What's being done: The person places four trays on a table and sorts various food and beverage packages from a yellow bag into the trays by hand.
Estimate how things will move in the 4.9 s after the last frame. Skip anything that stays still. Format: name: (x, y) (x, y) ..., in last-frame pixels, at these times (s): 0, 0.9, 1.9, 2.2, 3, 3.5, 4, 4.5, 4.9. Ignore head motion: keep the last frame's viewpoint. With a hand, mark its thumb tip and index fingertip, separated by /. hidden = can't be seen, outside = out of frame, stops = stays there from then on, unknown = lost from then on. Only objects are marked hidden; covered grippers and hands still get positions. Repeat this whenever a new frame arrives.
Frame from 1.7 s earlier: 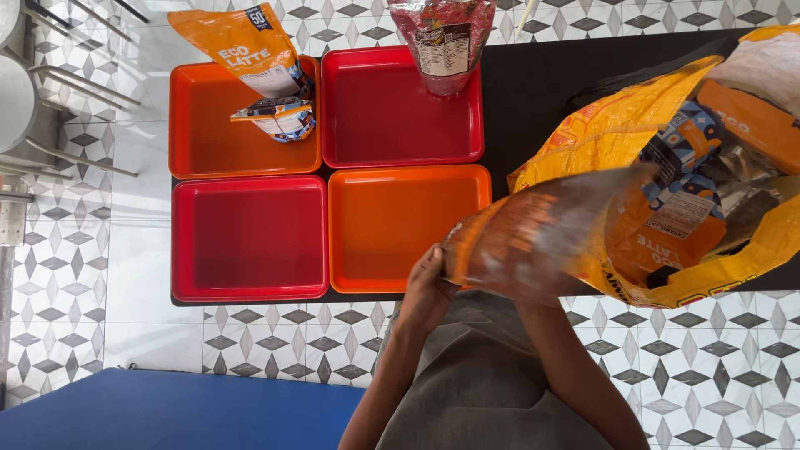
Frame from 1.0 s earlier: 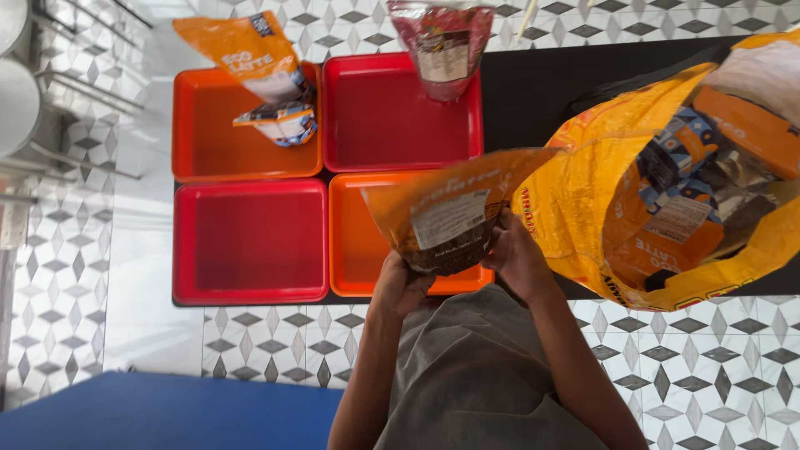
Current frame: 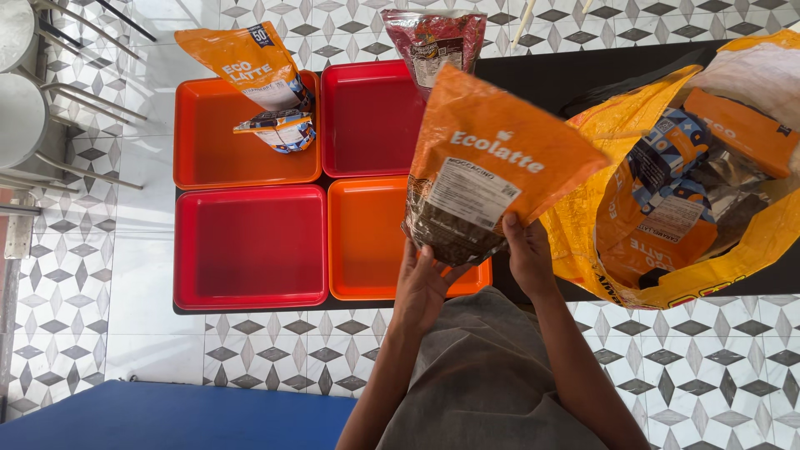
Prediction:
orange and brown Ecolatte pouch: (485, 169) (472, 210) (446, 214) (437, 209) (431, 158) (447, 111) stops
left hand: (426, 246)/(429, 225) (398, 261)/(407, 254) (393, 245)/(408, 227) (393, 246)/(411, 229) (416, 188)/(414, 180) (422, 137)/(419, 134) (420, 133)/(419, 128) (422, 132)/(421, 126) (432, 147)/(415, 132)
right hand: (515, 221)/(499, 215) (547, 192)/(550, 196) (503, 223)/(495, 220) (486, 234)/(480, 226) (485, 179)/(475, 180) (479, 140)/(478, 139) (472, 134)/(473, 128) (476, 133)/(475, 130) (461, 139)/(475, 126)

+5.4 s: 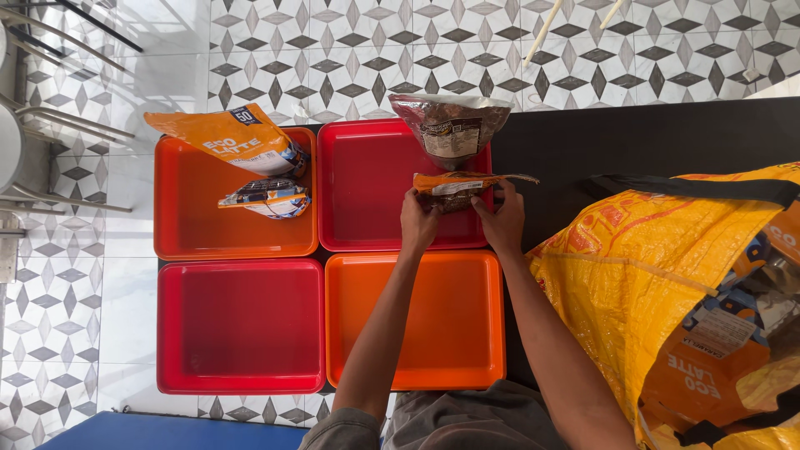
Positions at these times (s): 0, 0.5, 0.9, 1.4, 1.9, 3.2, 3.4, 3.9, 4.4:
orange and blue Eco Latte pouch: (719, 281) (719, 281) (719, 281) (719, 281) (719, 281) (719, 281) (719, 281) (698, 296) (707, 336)
left hand: (439, 205)/(420, 185) (443, 216)/(419, 197) (455, 225)/(446, 205) (468, 286)/(470, 271) (524, 352)/(528, 338) (702, 365)/(718, 326) (667, 341)/(677, 303) (596, 327)/(640, 280) (660, 346)/(685, 317)
right hand: (474, 200)/(495, 179) (473, 222)/(492, 195) (483, 255)/(495, 230) (504, 326)/(502, 302) (525, 400)/(521, 366) (713, 358)/(722, 332) (684, 348)/(711, 320) (622, 370)/(657, 314) (648, 383)/(678, 349)

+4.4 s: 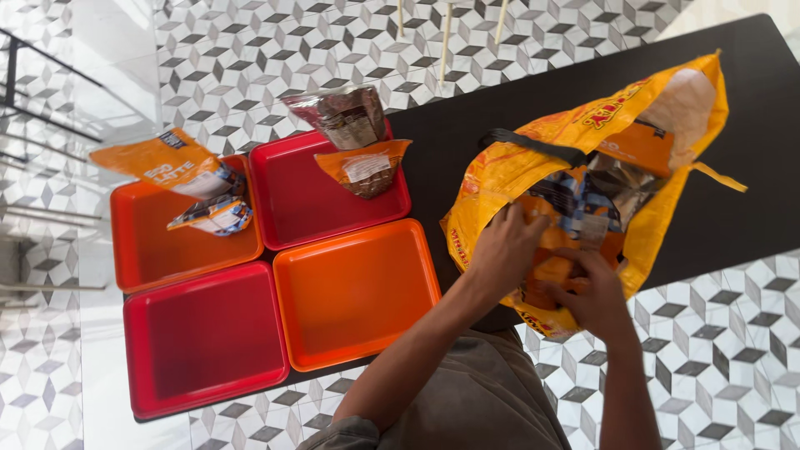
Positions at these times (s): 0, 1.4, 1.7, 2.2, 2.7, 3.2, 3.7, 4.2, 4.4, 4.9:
orange and blue Eco Latte pouch: (550, 219) (408, 302) (396, 300) (461, 310) (437, 306) (425, 318) (420, 328) (364, 348) (330, 371) (273, 373)
left hand: (535, 246)/(543, 216) (387, 333)/(396, 302) (379, 333)/(387, 311) (445, 369)/(440, 324) (429, 355)/(424, 318) (394, 375)/(400, 337) (368, 345)/(376, 338) (320, 344)/(320, 339) (304, 354)/(304, 347) (234, 337)/(260, 353)
right hand: (546, 287)/(560, 252) (455, 310)/(462, 277) (442, 301)/(430, 296) (470, 284)/(452, 284) (456, 280)/(444, 279) (433, 274)/(426, 286) (404, 294)/(396, 305) (356, 298)/(359, 311) (324, 313)/(322, 326) (297, 326)/(290, 331)

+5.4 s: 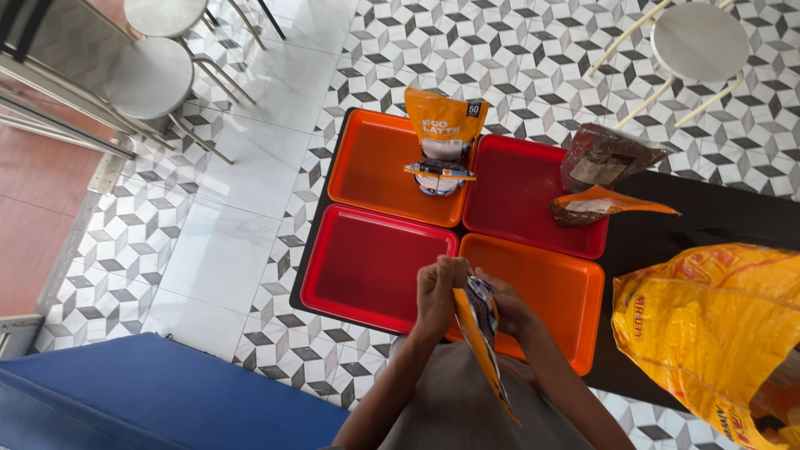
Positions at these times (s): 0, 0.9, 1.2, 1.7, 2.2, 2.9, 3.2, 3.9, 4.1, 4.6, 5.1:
orange and blue Eco Latte pouch: (481, 331) (396, 227) (400, 222) (419, 216) (407, 197) (359, 120) (356, 104) (355, 100) (353, 101) (353, 102) (369, 112)
left hand: (441, 259)/(454, 291) (347, 208)/(375, 229) (376, 225)/(405, 226) (392, 227)/(425, 219) (378, 231)/(403, 222) (368, 173)/(366, 170) (367, 156)/(364, 152) (378, 151)/(365, 152) (383, 152)/(366, 150) stops
right hand: (481, 273)/(465, 282) (440, 246)/(439, 234) (443, 233)/(440, 221) (455, 216)/(457, 211) (452, 188)/(455, 186) (375, 106)/(379, 103) (365, 87)/(370, 84) (366, 90)/(370, 88) (365, 91)/(370, 89) (381, 93)/(377, 86) (399, 96)/(396, 79)

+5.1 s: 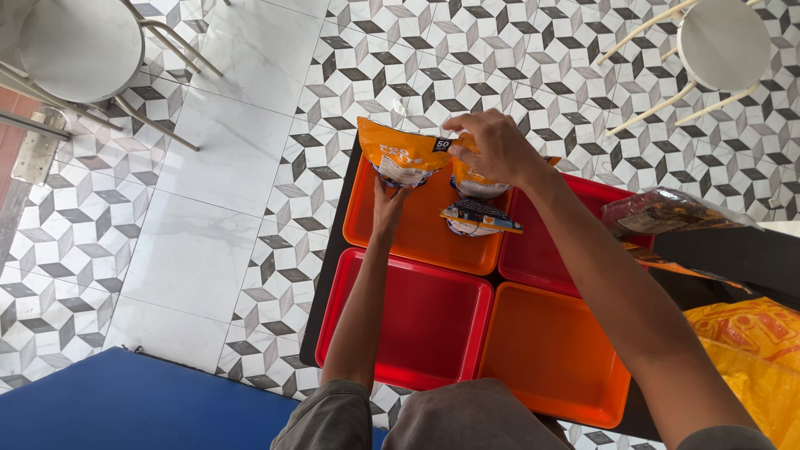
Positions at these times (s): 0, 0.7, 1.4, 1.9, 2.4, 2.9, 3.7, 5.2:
orange and blue Eco Latte pouch: (402, 154) (431, 169) stops
orange and blue Eco Latte pouch: hidden hidden hidden outside outside outside (778, 426) outside
left hand: (410, 187)/(378, 175) (415, 277)/(410, 261) (498, 337)/(496, 332) (559, 370)/(554, 362) outside/(709, 423) outside outside/(726, 449) outside
right hand: (452, 153)/(448, 129) (545, 278)/(554, 266) (558, 392)/(556, 373) (620, 426)/(614, 407) outside outside (773, 419)/outside outside

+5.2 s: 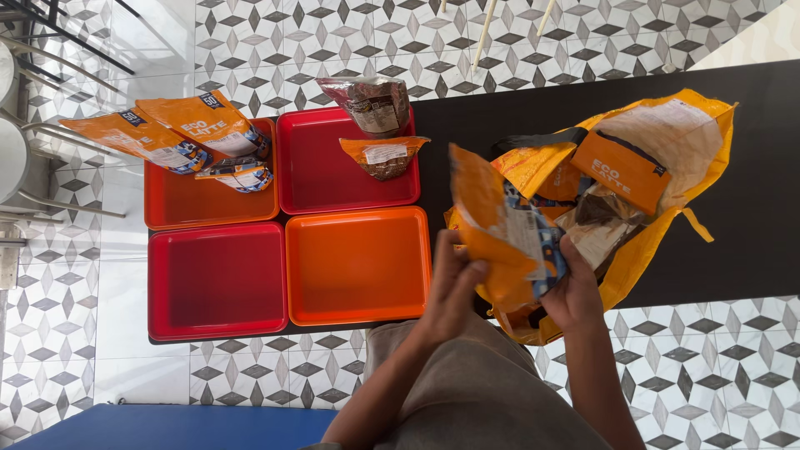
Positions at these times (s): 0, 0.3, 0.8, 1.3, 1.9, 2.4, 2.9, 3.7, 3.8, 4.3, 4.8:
orange and blue Eco Latte pouch: (502, 231) (470, 227) (428, 231) (437, 235) (406, 216) (361, 213) (340, 208) (311, 193) (318, 192) (314, 208) (346, 199)
left hand: (481, 264)/(478, 242) (434, 292)/(427, 238) (411, 287)/(420, 274) (414, 301)/(418, 261) (339, 254)/(352, 242) (302, 259)/(314, 250) (267, 254)/(280, 243) (252, 251)/(257, 238) (254, 251)/(259, 238) (253, 254)/(260, 243) (270, 252)/(271, 229)
right hand: (569, 239)/(545, 230) (554, 248)/(517, 234) (470, 255)/(464, 242) (405, 306)/(412, 260) (424, 247)/(415, 237) (381, 230)/(377, 222) (363, 239)/(366, 239) (321, 271)/(325, 261) (327, 269)/(330, 264) (326, 280)/(328, 277) (329, 264)/(332, 249)

